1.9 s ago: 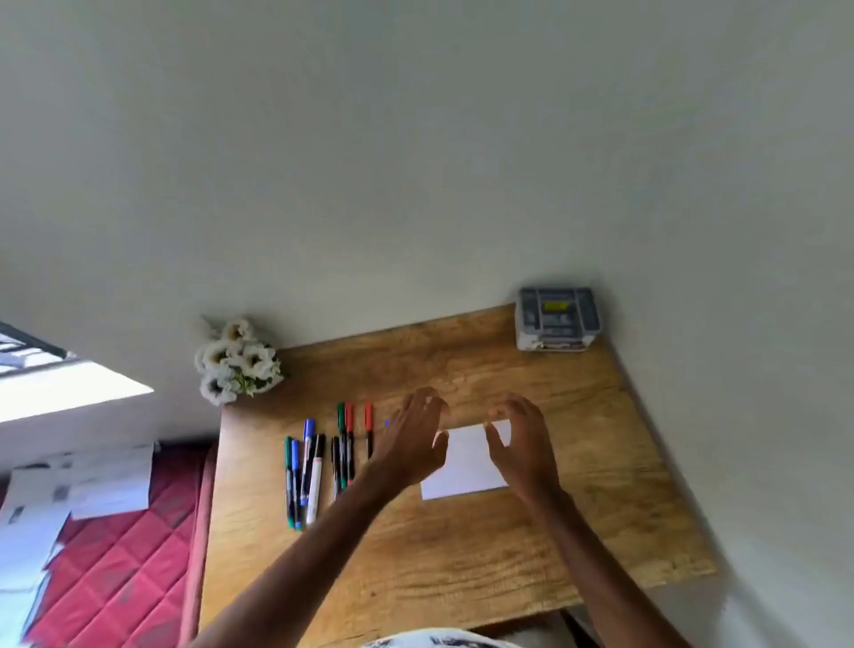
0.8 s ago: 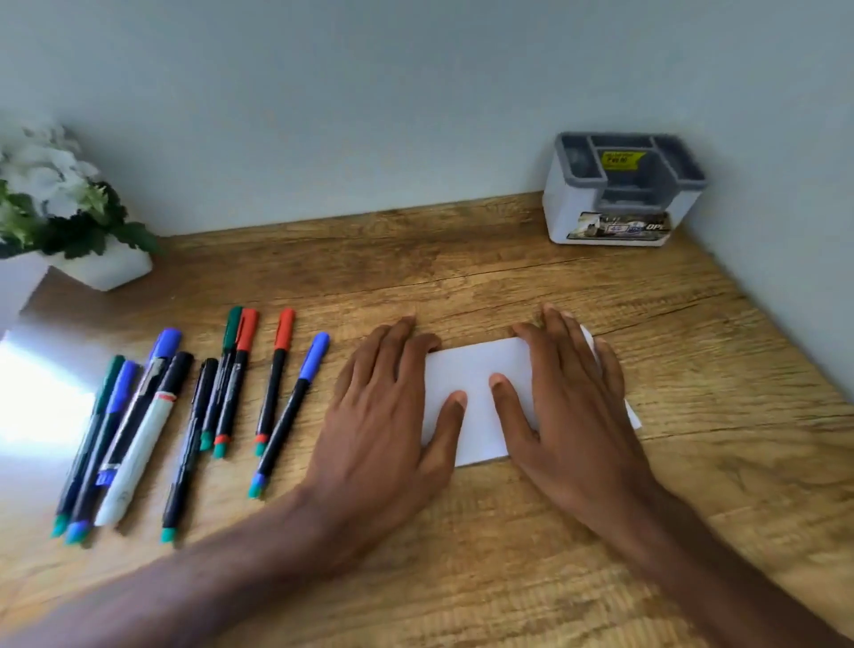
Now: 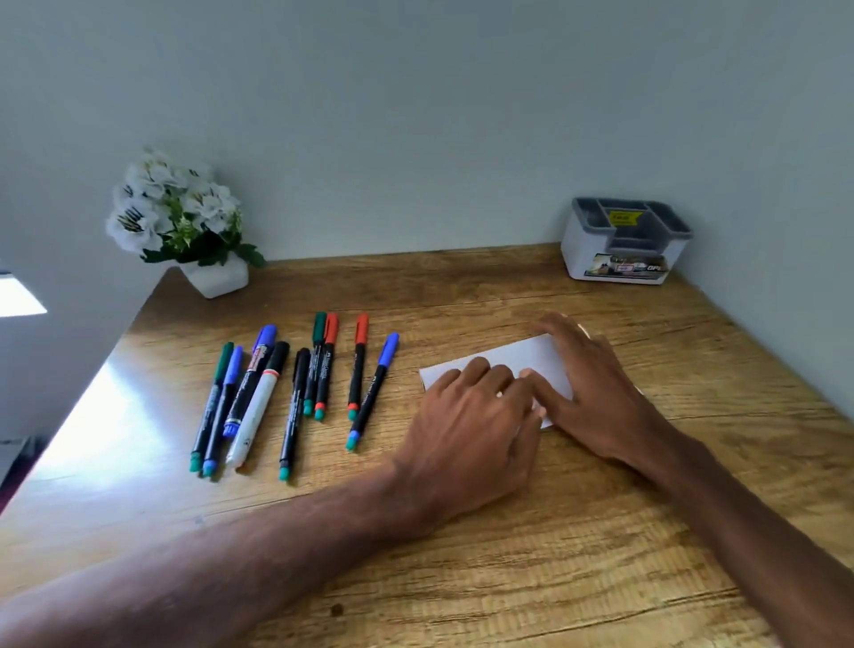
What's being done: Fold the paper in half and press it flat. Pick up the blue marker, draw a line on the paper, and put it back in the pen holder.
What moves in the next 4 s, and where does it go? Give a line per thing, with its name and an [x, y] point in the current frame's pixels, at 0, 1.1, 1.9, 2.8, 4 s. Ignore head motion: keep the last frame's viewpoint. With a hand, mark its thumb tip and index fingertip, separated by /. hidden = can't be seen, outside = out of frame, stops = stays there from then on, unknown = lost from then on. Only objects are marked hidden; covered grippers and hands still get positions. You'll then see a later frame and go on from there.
folded white paper: [523, 371] [507, 393] [507, 393] [541, 430] [513, 404]
blue marker with black barrel: [372, 391] hidden [493, 302] [533, 343] [513, 336]
blue marker cap: [388, 350] hidden hidden [476, 353] [460, 348]
left hand: [536, 408]/[519, 404] [397, 383]/[372, 414] [424, 385]/[427, 376] [517, 455]/[475, 401] [438, 353]/[444, 338]
right hand: [526, 372]/[533, 326] [390, 382]/[367, 375] [489, 311]/[485, 305] [506, 346]/[507, 346] [512, 346]/[505, 322]

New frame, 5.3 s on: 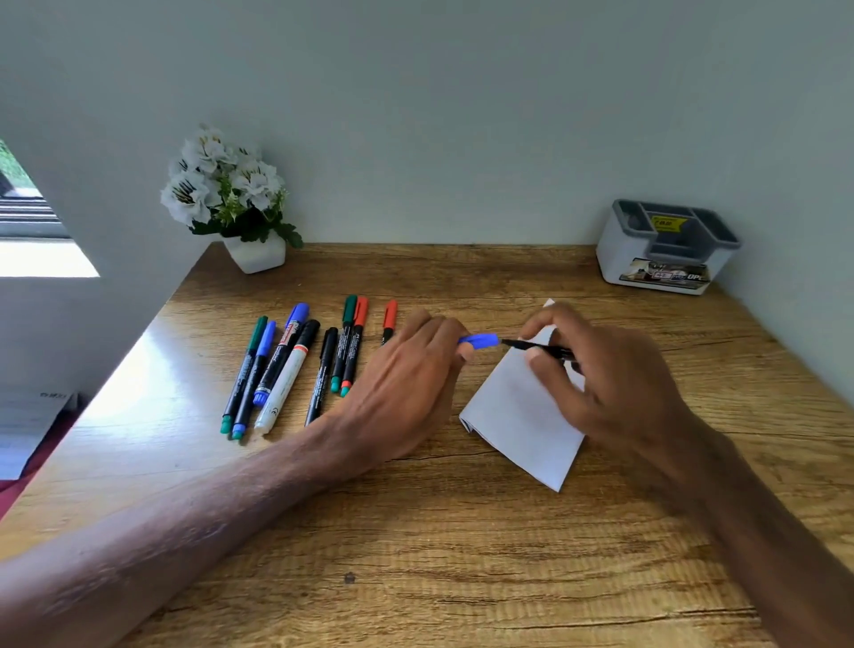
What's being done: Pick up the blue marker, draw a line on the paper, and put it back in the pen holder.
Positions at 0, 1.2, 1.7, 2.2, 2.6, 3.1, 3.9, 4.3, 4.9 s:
blue marker with black barrel: [567, 354] [579, 346] [598, 390] [584, 391] [582, 407] [581, 412] [579, 410] stops
blue marker cap: [479, 342] [483, 360] [481, 357] [483, 358] [484, 362] stops
left hand: [467, 342]/[462, 350] [492, 434]/[484, 390] [504, 465]/[492, 383] [487, 463]/[483, 391] [483, 456]/[483, 386] [481, 458]/[477, 391] stops
right hand: [531, 350]/[525, 336] [553, 323]/[528, 328] [537, 392]/[518, 383] [507, 412]/[506, 412] [503, 431]/[507, 437] [500, 439]/[502, 446] [500, 437]/[499, 443] [502, 431]/[502, 438] [503, 425]/[497, 434]

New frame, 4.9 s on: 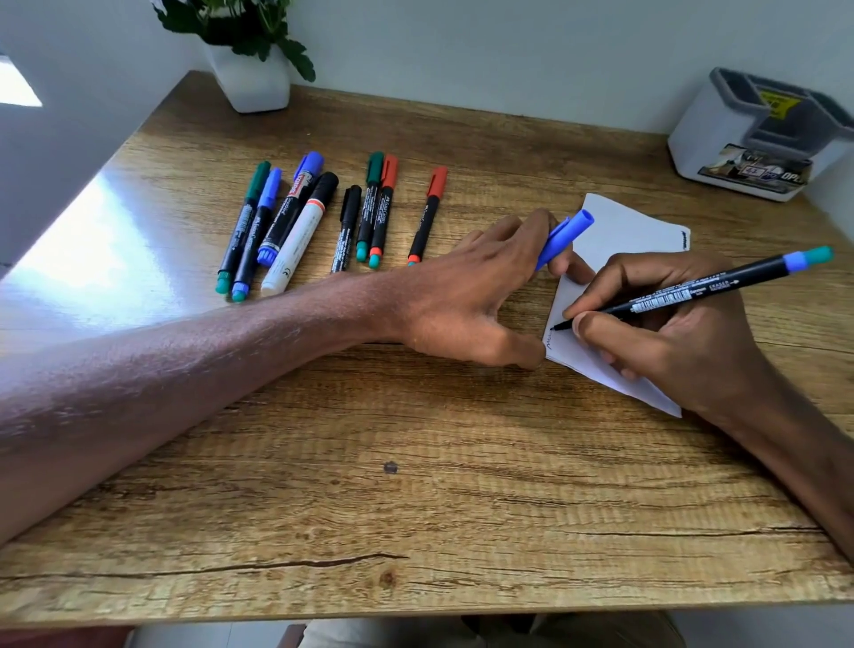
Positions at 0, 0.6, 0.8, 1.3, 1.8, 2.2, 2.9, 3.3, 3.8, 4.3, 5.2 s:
blue marker with black barrel: [691, 290] [691, 282] [724, 270] [746, 238] [765, 234] [748, 238] [684, 243] [701, 202] [780, 119] outside hidden
blue marker cap: [566, 236] [566, 236] [567, 238] [561, 197] [564, 214] [566, 231] [583, 243] [610, 193] [824, 35] outside hidden
left hand: [544, 347]/[549, 271] [549, 346]/[548, 271] [549, 352]/[552, 277] [553, 250]/[547, 249] [548, 233]/[537, 253] [545, 245]/[559, 246] [572, 254]/[545, 283] [581, 215]/[582, 216] [642, 93]/[624, 143] [557, 194]/[553, 201] [547, 195]/[552, 202]
right hand: [577, 315]/[569, 325] [575, 306]/[578, 317] [600, 280]/[598, 289] [632, 231]/[629, 222] [682, 227]/[639, 217] [659, 227]/[637, 224] [616, 252]/[614, 244] [701, 209]/[683, 198] [725, 145]/[724, 126] [838, 12]/outside [761, 72]/[769, 43]

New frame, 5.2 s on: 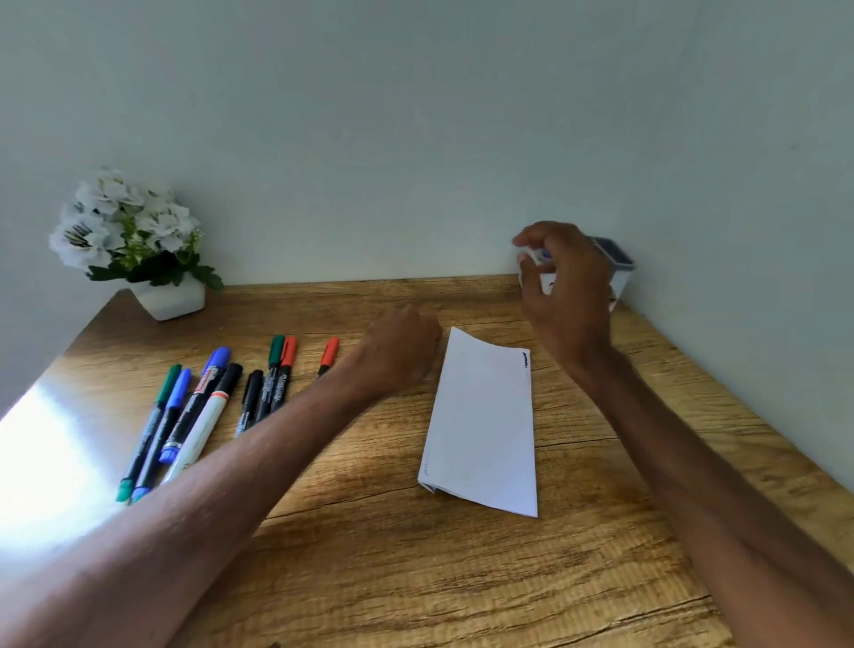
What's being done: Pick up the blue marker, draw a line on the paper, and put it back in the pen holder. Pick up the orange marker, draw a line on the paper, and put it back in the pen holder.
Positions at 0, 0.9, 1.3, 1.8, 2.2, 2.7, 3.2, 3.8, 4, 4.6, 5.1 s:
orange marker with black barrel: [323, 370] [329, 389] [347, 393] [401, 348] [422, 372] [424, 373] [470, 308] [524, 370] [528, 375] [515, 405] [512, 409]
orange marker cap: [330, 351] [341, 350] [345, 352] [351, 354] [385, 373] [386, 371] [378, 369] [414, 404] [407, 398] stops
left hand: [422, 343]/[429, 345] [308, 379]/[347, 352] [335, 390]/[348, 377] [346, 364]/[346, 346] [373, 380]/[370, 365] [368, 382]/[364, 364] [402, 416]/[383, 400] [431, 485]/[414, 435] [435, 486]/[410, 429] [435, 488]/[407, 421] [437, 489]/[406, 423]
right hand: [525, 255]/[523, 239] [388, 382]/[373, 377] [391, 383]/[378, 377] [419, 354]/[405, 331] [386, 383]/[379, 377] [383, 380]/[379, 360] [458, 329]/[435, 295] [481, 353]/[466, 359] [471, 375]/[467, 377] [447, 433]/[446, 438] [446, 445]/[444, 451]

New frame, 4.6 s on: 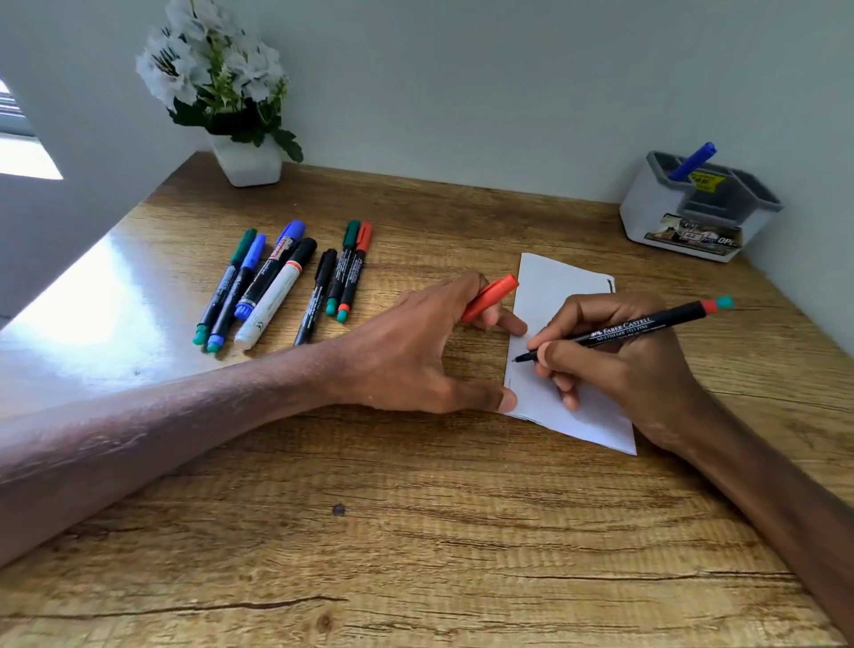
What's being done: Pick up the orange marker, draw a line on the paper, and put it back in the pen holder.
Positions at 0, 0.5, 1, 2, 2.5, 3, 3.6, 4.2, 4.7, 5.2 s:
orange marker with black barrel: [623, 330] [621, 333] [617, 333] [633, 317] [605, 302] [600, 308] [601, 303] [600, 300] [599, 297] [654, 275]
left hand: [519, 398]/[496, 324] [522, 399]/[495, 326] [523, 400]/[497, 325] [523, 400]/[497, 325] [521, 399]/[495, 324] [521, 399]/[495, 324] [522, 399]/[494, 325] [519, 401]/[490, 327] [518, 400]/[491, 326] [519, 364]/[493, 319]
right hand: [535, 347]/[535, 352] [534, 359]/[530, 364] [529, 358]/[526, 362] [535, 340]/[539, 341] [527, 350]/[523, 354] [525, 355]/[516, 359] [526, 350]/[518, 356] [528, 341]/[520, 348] [529, 335]/[524, 344] [580, 278]/[556, 277]

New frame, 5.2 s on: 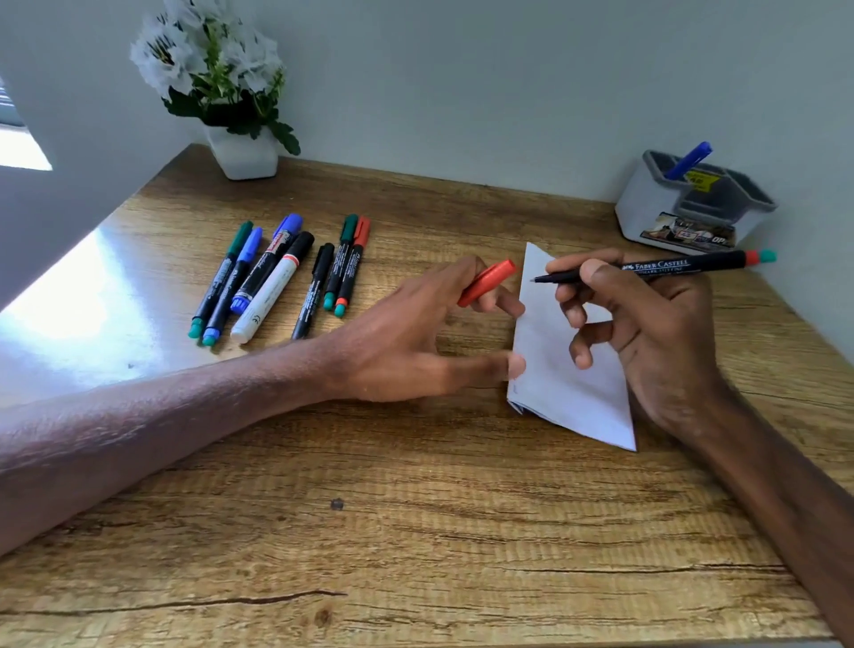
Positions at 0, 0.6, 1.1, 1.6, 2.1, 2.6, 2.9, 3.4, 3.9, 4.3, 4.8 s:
orange marker with black barrel: [654, 269] [647, 271] [606, 283] [579, 275] [567, 273] [643, 237] [738, 197] [782, 105] [705, 163] stops
orange marker cap: [487, 281] [500, 292] [502, 292] [498, 286] [493, 287] [624, 183] [781, 143] [826, 65] [713, 153] stops
left hand: [519, 357]/[493, 312] [496, 294]/[494, 312] [505, 296]/[496, 312] [502, 289]/[496, 306] [502, 294]/[500, 314] [649, 195]/[636, 197] [580, 217]/[564, 226] [554, 231]/[545, 241] [551, 234]/[545, 243] [550, 232]/[547, 243] [530, 237]/[534, 240]
right hand: [581, 272]/[557, 271] [587, 275]/[570, 267] [552, 295]/[541, 280] [561, 282]/[548, 277] [553, 282]/[541, 270] [626, 249]/[628, 226] [726, 197]/[773, 153] [757, 115]/outside [716, 165]/[761, 111] [716, 165]/[759, 124] [542, 205]/[540, 193]

